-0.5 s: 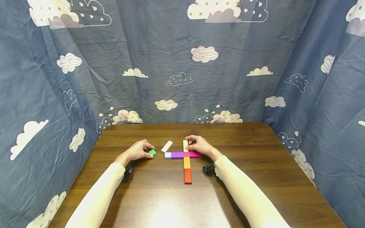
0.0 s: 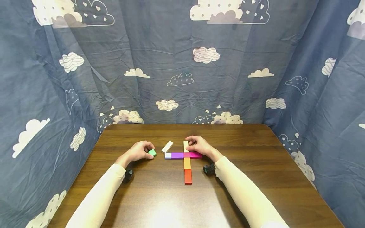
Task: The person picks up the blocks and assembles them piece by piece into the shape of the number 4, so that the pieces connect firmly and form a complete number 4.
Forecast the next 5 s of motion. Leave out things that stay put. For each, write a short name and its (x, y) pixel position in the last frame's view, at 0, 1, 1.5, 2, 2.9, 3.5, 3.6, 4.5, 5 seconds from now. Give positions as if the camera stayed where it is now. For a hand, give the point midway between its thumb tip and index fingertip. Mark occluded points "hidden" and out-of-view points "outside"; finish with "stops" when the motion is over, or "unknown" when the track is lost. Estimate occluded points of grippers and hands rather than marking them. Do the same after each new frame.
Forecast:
small green block: (152, 153) (153, 152) (156, 146) (161, 139) (172, 136) (172, 139) stops
left hand: (160, 153) (159, 149) (161, 143) (166, 136) (176, 134) (176, 136) stops

